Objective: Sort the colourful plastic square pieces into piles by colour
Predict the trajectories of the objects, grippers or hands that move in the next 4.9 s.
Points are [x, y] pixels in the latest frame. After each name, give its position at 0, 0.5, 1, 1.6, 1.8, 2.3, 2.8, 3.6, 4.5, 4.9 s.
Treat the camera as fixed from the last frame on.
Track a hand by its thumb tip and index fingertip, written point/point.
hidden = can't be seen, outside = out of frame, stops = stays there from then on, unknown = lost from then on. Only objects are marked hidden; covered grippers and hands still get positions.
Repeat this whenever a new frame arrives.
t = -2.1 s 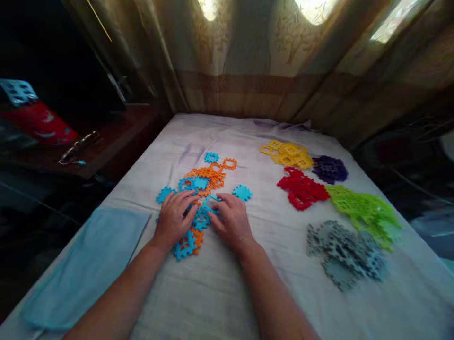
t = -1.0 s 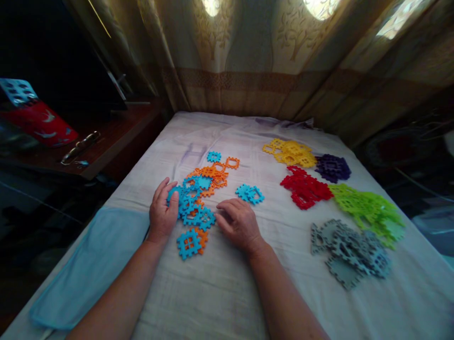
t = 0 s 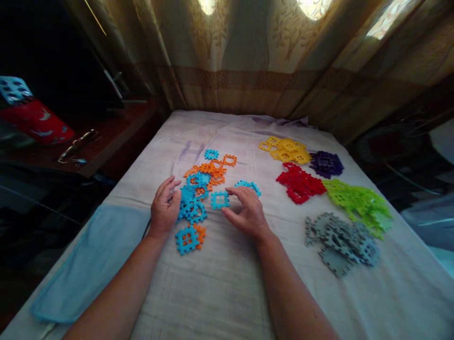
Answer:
blue square piece: [220, 199] [246, 191] [249, 190] [249, 190] hidden hidden hidden hidden hidden hidden
blue four-hole square piece: [187, 240] [187, 240] [189, 240] [213, 204] [244, 187] [251, 188] [251, 188] hidden hidden hidden
blue four-hole square piece: hidden hidden hidden hidden [194, 203] [194, 203] [203, 204] [259, 186] stops
orange four-hole square piece: [200, 235] [200, 235] [201, 226] [203, 214] [209, 226] stops
left hand: [179, 192]/[180, 184] [179, 192]/[183, 182] [166, 184]/[172, 178] [171, 185]/[176, 181] [173, 186]/[177, 181] [175, 186]/[178, 183] [184, 191]/[187, 187] stops
right hand: [224, 206]/[224, 193] [238, 194]/[241, 184] [192, 260]/[186, 228] [210, 216]/[215, 196] [237, 194]/[247, 181] [247, 191]/[253, 181] [202, 217]/[209, 199] [256, 188]/[266, 184] [211, 215]/[208, 201] [208, 216]/[206, 203]

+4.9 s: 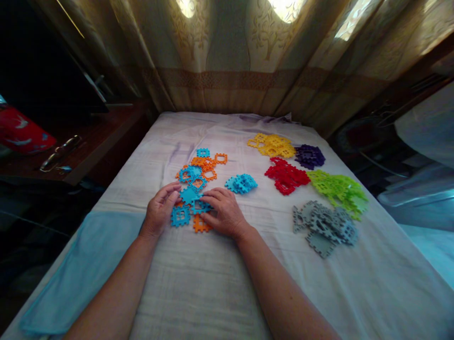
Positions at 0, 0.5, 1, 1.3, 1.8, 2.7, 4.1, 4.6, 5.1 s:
blue four-hole square piece: [202, 204] [239, 181] [240, 181] [240, 181] [240, 181] hidden hidden hidden hidden
blue square frame piece: hidden [208, 201] [208, 201] [208, 202] [209, 201] [253, 179] [251, 181] hidden hidden
solid blue square piece: [190, 195] [190, 195] [190, 195] [190, 195] [190, 195] [190, 195] [199, 200] [205, 193] [235, 185]
right hand: [201, 214]/[198, 202] [237, 185]/[243, 175] [226, 191]/[221, 187] [213, 211]/[205, 199] [209, 210]/[207, 198] [252, 181]/[258, 176] [201, 211]/[202, 208] [209, 197]/[209, 201] [240, 184]/[238, 187]

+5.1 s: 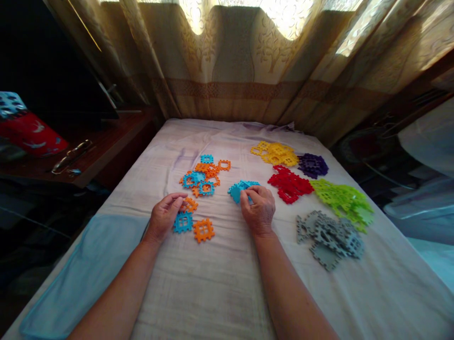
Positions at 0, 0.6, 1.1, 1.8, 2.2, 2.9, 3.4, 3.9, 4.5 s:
blue four-hole square piece: [183, 222] [183, 222] [182, 221] [248, 188] stops
blue square piece: [206, 160] [206, 160] [206, 160] [206, 160] [206, 160] [206, 160] [206, 160] [208, 163] [210, 171]
left hand: [184, 197]/[185, 196] [179, 196]/[182, 194] [180, 196]/[182, 195] [180, 197]/[182, 196] [181, 199]/[182, 193] [192, 152]/[186, 144] [211, 173]/[210, 164] [213, 167]/[210, 160] [211, 171]/[211, 166]
right hand: [244, 191]/[242, 194] [195, 220]/[191, 210] [186, 231]/[184, 220] [249, 190]/[254, 183] [254, 189]/[251, 184] [260, 187]/[254, 183] stops

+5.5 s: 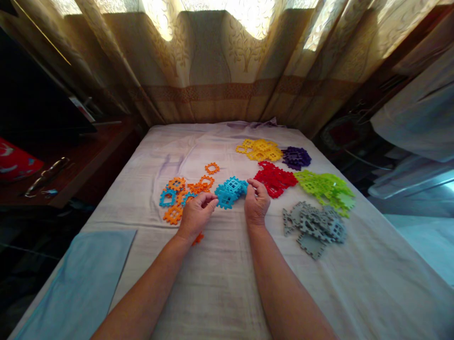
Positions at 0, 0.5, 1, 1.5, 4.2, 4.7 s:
blue square frame piece: [188, 198] [188, 198] [191, 201] [219, 191] hidden hidden
left hand: [217, 201]/[217, 200] [186, 196]/[186, 196] [188, 210]/[190, 207] [217, 201]/[218, 199] [177, 189]/[171, 181] [181, 189]/[172, 178]

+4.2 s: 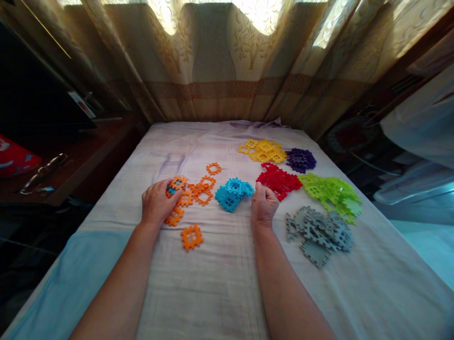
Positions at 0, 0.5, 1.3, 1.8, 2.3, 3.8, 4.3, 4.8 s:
solid blue square piece: [172, 190] [173, 189] [219, 193] hidden hidden hidden hidden hidden
pile of blue square pieces: [233, 194] [233, 194] [233, 194] [229, 194] [229, 183] [230, 162] stops
pile of orange square pieces: [190, 194] [190, 194] [190, 194] [188, 191] [185, 192] [183, 190] [183, 190] [180, 193]
left hand: [178, 189]/[171, 181] [181, 189]/[172, 178] [221, 200]/[214, 178] [206, 201]/[205, 186] [203, 203]/[204, 192] [204, 204]/[205, 191] [204, 204]/[205, 191] [194, 195]/[193, 191]

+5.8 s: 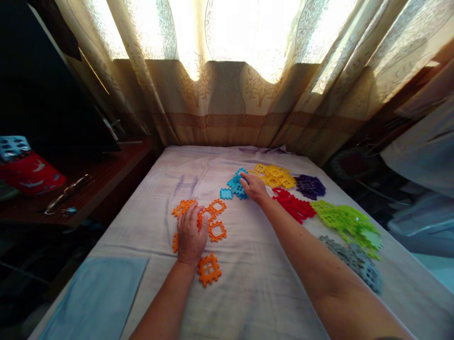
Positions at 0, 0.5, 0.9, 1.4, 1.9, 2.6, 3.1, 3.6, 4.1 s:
pile of orange square pieces: [199, 219] [199, 220] [199, 220] [199, 219] [193, 221] [208, 238] [210, 244] stops
orange square frame piece: [217, 230] [217, 230] [217, 230] [217, 230] [217, 230] [217, 230] [234, 234] [264, 227] hidden
left hand: [203, 216]/[203, 208] [203, 216]/[204, 208] [203, 217]/[204, 209] [200, 216]/[202, 207] [192, 216]/[188, 206] [213, 276]/[203, 246] [176, 257]/[177, 242] [174, 252]/[175, 240] [178, 252]/[178, 240]
right hand: [241, 180]/[238, 175] [225, 197]/[225, 187] [242, 182]/[246, 177] [244, 201]/[241, 193] [202, 224]/[203, 218] [252, 260]/[242, 252] [240, 262]/[238, 255] [269, 243]/[268, 241] [257, 248]/[253, 245]

